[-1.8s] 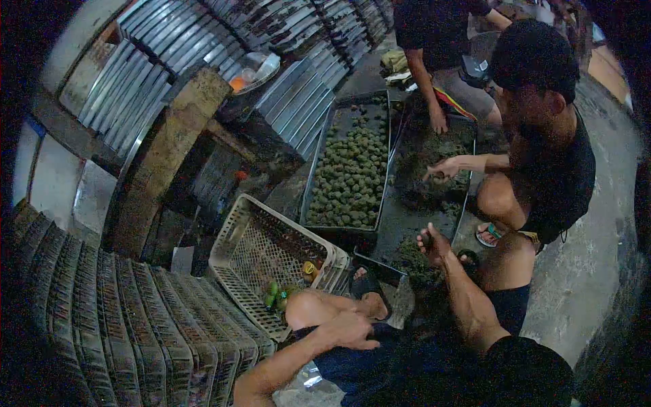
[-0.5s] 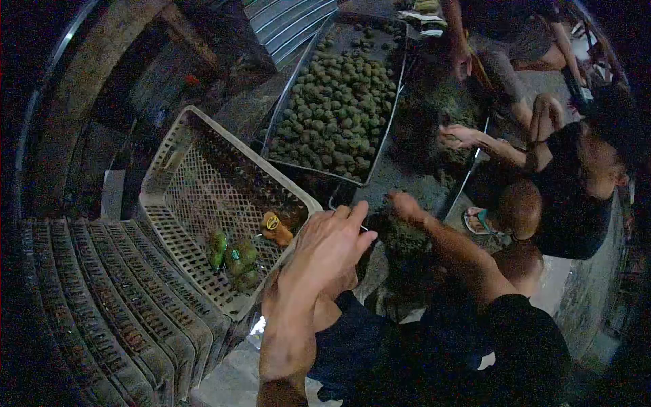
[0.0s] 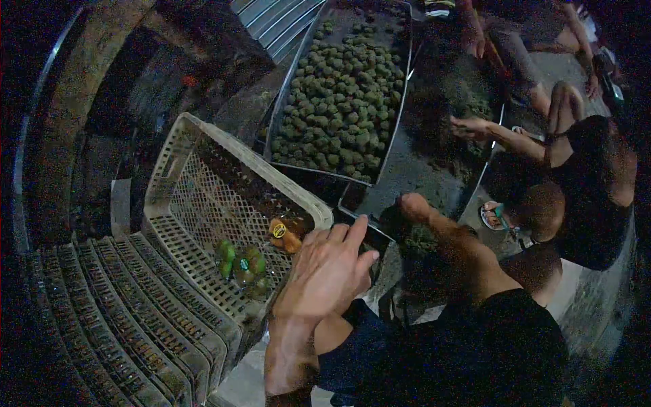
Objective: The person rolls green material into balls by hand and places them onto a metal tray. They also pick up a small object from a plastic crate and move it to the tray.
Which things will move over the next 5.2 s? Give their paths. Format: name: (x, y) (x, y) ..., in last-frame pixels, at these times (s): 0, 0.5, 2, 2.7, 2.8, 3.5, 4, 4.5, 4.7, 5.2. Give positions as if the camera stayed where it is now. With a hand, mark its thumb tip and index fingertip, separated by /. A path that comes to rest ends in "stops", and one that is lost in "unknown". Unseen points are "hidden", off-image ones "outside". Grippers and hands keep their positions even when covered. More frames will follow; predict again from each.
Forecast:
green dough ball: hidden hidden (453, 213) (465, 220) (456, 224) (460, 221) (456, 226) (460, 232) (452, 231) hidden
left hand: (372, 256)/(361, 221) (390, 249)/(377, 215) (393, 242)/(383, 211) (401, 247)/(395, 218) (404, 248)/(398, 218) (404, 249)/(396, 217) (413, 249)/(404, 218) (415, 246)/(404, 214) (417, 248)/(407, 216) (395, 252)/(386, 219)
right hand: (404, 216)/(401, 205) (425, 210)/(431, 211) (444, 203)/(448, 193) (465, 205)/(461, 209) (461, 201)/(457, 210) (449, 207)/(452, 216) (458, 209)/(452, 214) (466, 212)/(455, 220) (450, 205)/(447, 220) (430, 232)/(426, 230)

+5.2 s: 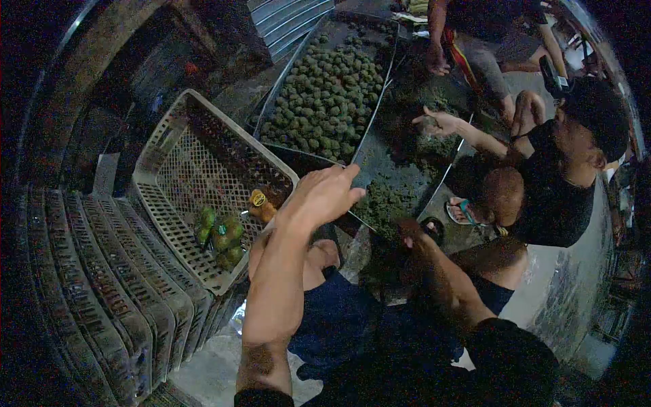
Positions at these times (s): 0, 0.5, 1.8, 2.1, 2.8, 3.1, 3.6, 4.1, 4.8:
green dough ball: hidden hidden (407, 206) (412, 206) (412, 203) (411, 204) hidden hidden (420, 199)
left hand: (360, 193)/(354, 169) (347, 199)/(342, 170) (360, 195)/(352, 171) (360, 199)/(352, 175) (361, 199)/(354, 175) (364, 198)/(355, 176) (370, 201)/(358, 189) (369, 203)/(360, 190) (375, 198)/(366, 179)
right hand: (396, 214)/(393, 214) (386, 201)/(388, 188) (410, 202)/(410, 198) (409, 200)/(405, 198) (403, 195)/(413, 197) (405, 202)/(410, 198) (413, 195)/(417, 197) (413, 193)/(418, 197) (417, 192)/(415, 188)

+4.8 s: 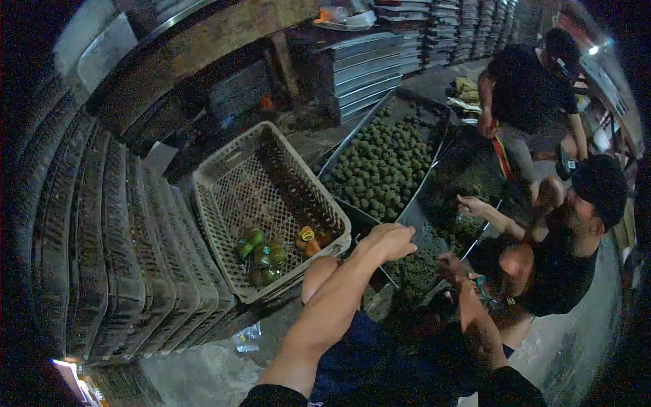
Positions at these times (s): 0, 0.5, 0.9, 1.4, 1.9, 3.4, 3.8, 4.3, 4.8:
green dough ball: (444, 267) (449, 266) (445, 267) (436, 273) hidden (432, 273) (438, 270) (439, 266) (443, 256)
right hand: (442, 259)/(441, 257) (461, 254)/(453, 256) (448, 249)/(443, 262) (439, 255)/(434, 264) (422, 284)/(417, 287) (426, 267)/(427, 265) (434, 259)/(430, 263) (437, 254)/(433, 260) (435, 248)/(441, 246)

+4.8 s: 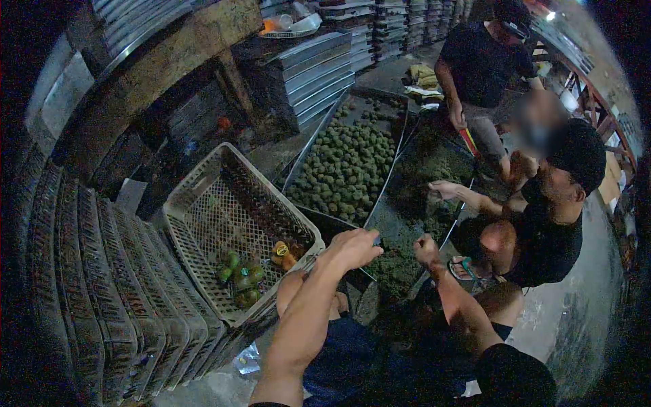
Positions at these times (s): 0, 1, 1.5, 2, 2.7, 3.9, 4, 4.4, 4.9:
green dough ball: (421, 246) (422, 250) (420, 252) (419, 252) hidden (406, 257) (406, 261) (417, 256) (417, 265)
right hand: (411, 241)/(418, 237) (421, 234)/(421, 248) (424, 231)/(420, 244) (423, 231)/(418, 244) (402, 264)/(402, 275) (400, 251)/(403, 251) (400, 257)/(406, 251) (408, 253)/(409, 255) (406, 261)/(410, 262)

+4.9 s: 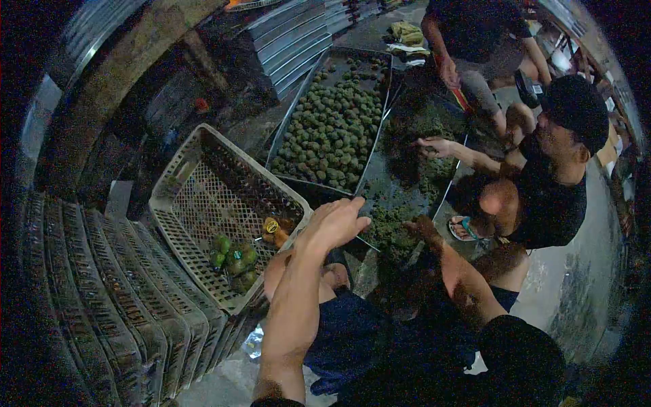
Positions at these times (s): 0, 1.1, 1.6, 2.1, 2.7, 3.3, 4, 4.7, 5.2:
left hand: (367, 221)/(359, 201) (369, 208)/(361, 189) (367, 213)/(359, 197) (360, 218)/(353, 199) (364, 215)/(356, 198) (357, 233)/(352, 206) (349, 229)/(349, 197) (347, 227)/(343, 196) (364, 212)/(355, 191)
right hand: (403, 225)/(407, 225) (408, 232)/(410, 226) (413, 224)/(415, 217) (418, 207)/(422, 213) (410, 204)/(410, 217) (392, 223)/(393, 231) (381, 219)/(374, 210) (376, 199)/(375, 194) (407, 203)/(407, 208)

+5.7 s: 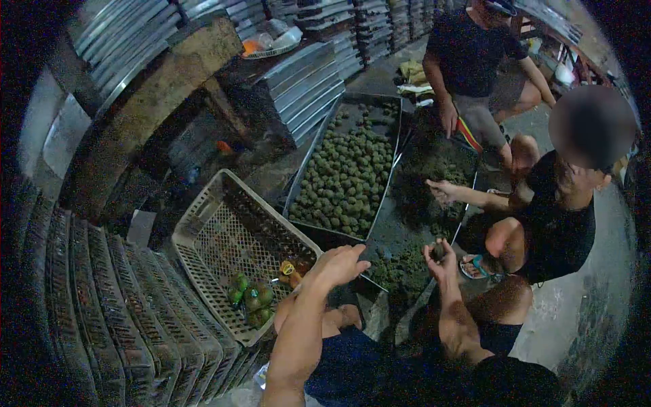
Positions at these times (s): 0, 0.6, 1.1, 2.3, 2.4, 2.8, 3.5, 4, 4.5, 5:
green dough ball: (437, 251) (436, 249) (422, 256) (419, 260) (424, 264) (421, 260) (404, 203) hidden hidden hidden
clump of green dough: hidden hidden hidden hidden hidden hidden hidden (380, 271) (391, 273) (393, 255)
left hand: (367, 264)/(361, 247) (362, 262)/(356, 247) (362, 263)/(356, 244) (370, 265)/(364, 245) (372, 264)/(366, 243) (373, 267)/(365, 247) (356, 266)/(351, 246) (350, 266)/(344, 246) stops
right hand: (443, 237)/(436, 239) (445, 235)/(433, 242) (429, 238)/(428, 249) (421, 247)/(419, 258) (430, 248)/(422, 256) (420, 246)/(419, 259) (412, 211)/(405, 211) (379, 274)/(379, 267) (393, 272)/(389, 265) (398, 266)/(394, 261)

